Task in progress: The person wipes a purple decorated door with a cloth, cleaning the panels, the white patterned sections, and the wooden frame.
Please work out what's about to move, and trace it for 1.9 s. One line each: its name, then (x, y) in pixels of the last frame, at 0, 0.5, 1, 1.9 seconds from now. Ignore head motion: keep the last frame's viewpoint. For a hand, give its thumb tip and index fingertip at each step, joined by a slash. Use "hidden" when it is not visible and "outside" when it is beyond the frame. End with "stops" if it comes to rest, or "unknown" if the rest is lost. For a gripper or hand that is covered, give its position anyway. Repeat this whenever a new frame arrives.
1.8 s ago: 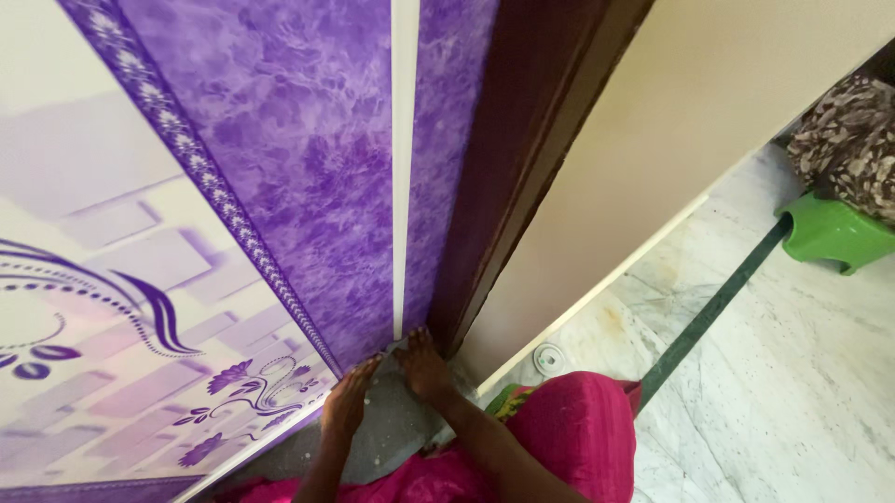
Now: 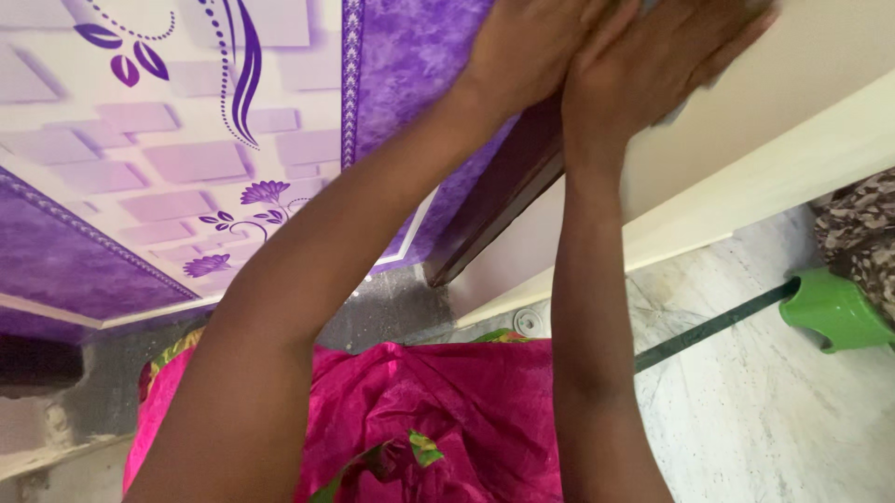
gray cleaning cloth: (646, 42) (511, 165) (456, 239) (438, 274)
left hand: (583, 33)/outside (484, 186)/(496, 149) (433, 260)/(442, 227) (423, 292)/(430, 262)
right hand: outside (490, 177)/(538, 173) (442, 244)/(470, 241) (427, 290)/(445, 271)

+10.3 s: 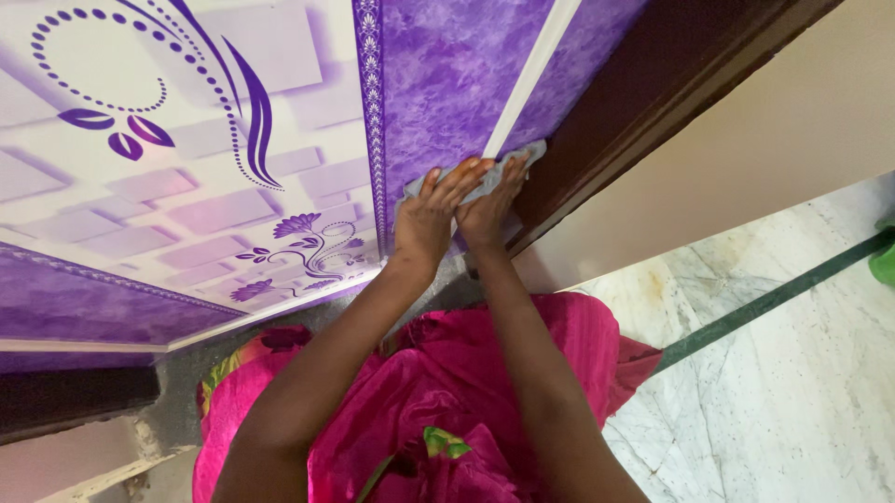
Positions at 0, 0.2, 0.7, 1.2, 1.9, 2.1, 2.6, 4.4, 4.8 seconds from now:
gray cleaning cloth: (481, 179) (466, 193) (449, 223) (411, 263) (393, 232) (388, 167) hidden hidden hidden
left hand: (445, 191)/(491, 170) (442, 241)/(474, 189) (407, 235)/(451, 217) (389, 288)/(413, 253) (317, 352)/(299, 300) (317, 381)/(283, 324) (199, 372)/outside unknown
right hand: (465, 187)/(512, 161) (460, 197)/(499, 175) (443, 231)/(468, 210) (400, 281)/(432, 246) (346, 252)/(381, 215) (347, 197)/(339, 143) unknown

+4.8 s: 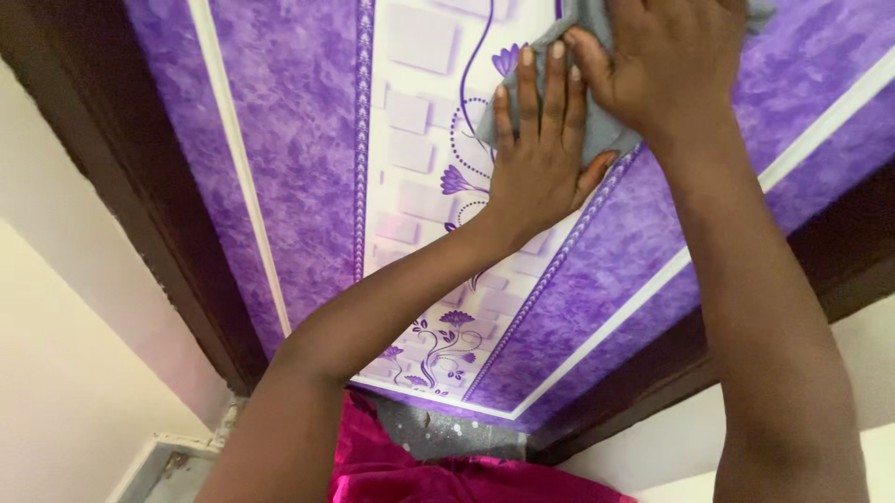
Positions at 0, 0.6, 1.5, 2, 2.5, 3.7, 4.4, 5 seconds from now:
gray cleaning cloth: (604, 84) (769, 132) (587, 144) (358, 105) (253, 239) (536, 93) (443, 403) (686, 165)
left hand: (613, 149)/(570, 71) (704, 218)/(738, 147) (518, 187)/(591, 148) (317, 149)/(322, 79) (247, 270)/(216, 233) (496, 109)/(500, 35) (422, 431)/(433, 392) (638, 215)/(653, 158)
right hand: (610, 52)/outside (763, 115)/(858, 46) (577, 198)/(646, 138) (338, 149)/(341, 80) (248, 259)/(220, 229) (521, 96)/(547, 42) (445, 423)/(447, 395) (659, 189)/(701, 142)

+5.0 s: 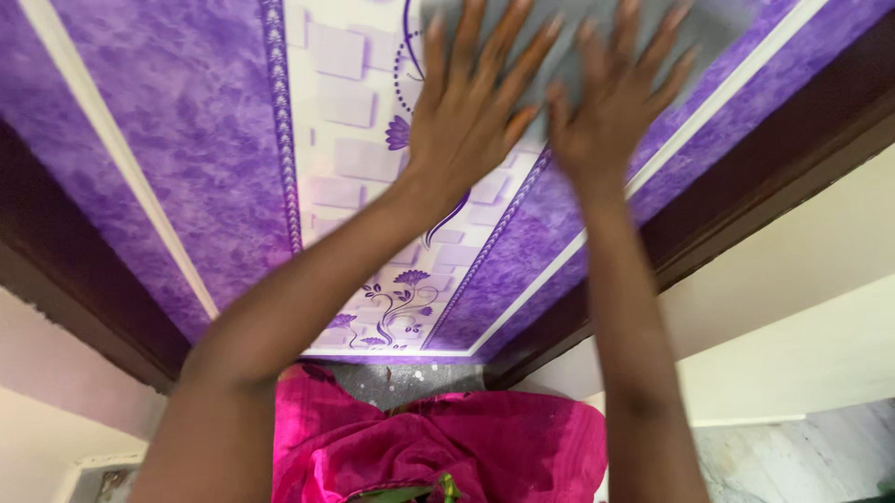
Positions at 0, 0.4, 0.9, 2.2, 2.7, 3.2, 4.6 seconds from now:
gray cleaning cloth: (573, 49) (683, 63) (529, 293) outside (634, 6) (731, 83) (430, 366)
left hand: (533, 109)/(539, 42) (657, 81)/(643, 64) (506, 306)/(532, 282) (293, 90)/outside (630, 93)/outside (662, 123)/(716, 36) (421, 394)/(424, 355)
right hand: (552, 80)/(586, 23) (699, 46)/(733, 22) (517, 298)/(548, 283) (241, 12)/outside outside (717, 107)/(784, 55) (432, 381)/(449, 358)

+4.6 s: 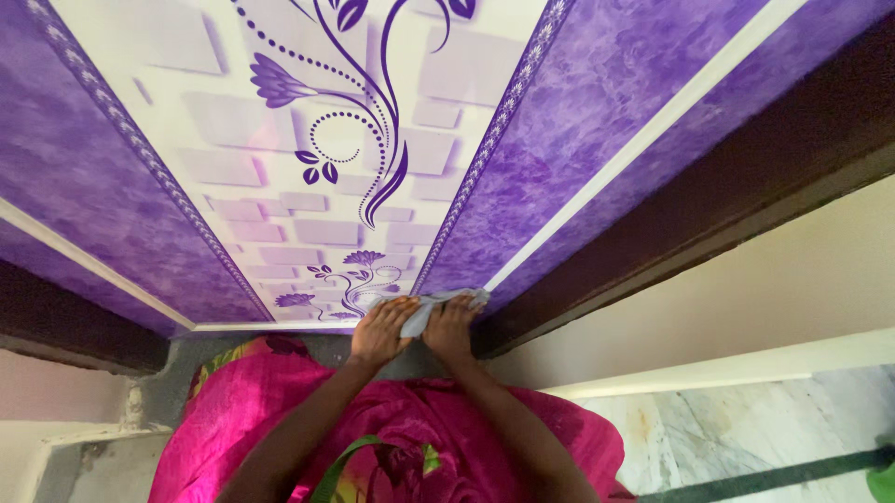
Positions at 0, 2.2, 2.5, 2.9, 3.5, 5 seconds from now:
gray cleaning cloth: (424, 310) hidden outside (23, 243) (77, 230) (749, 162)
right hand: (426, 325)/(444, 301) (508, 212)/(559, 180) (502, 214)/(551, 188) (501, 216)/(554, 190) (500, 210)/(557, 169) (677, 241)/(735, 212)

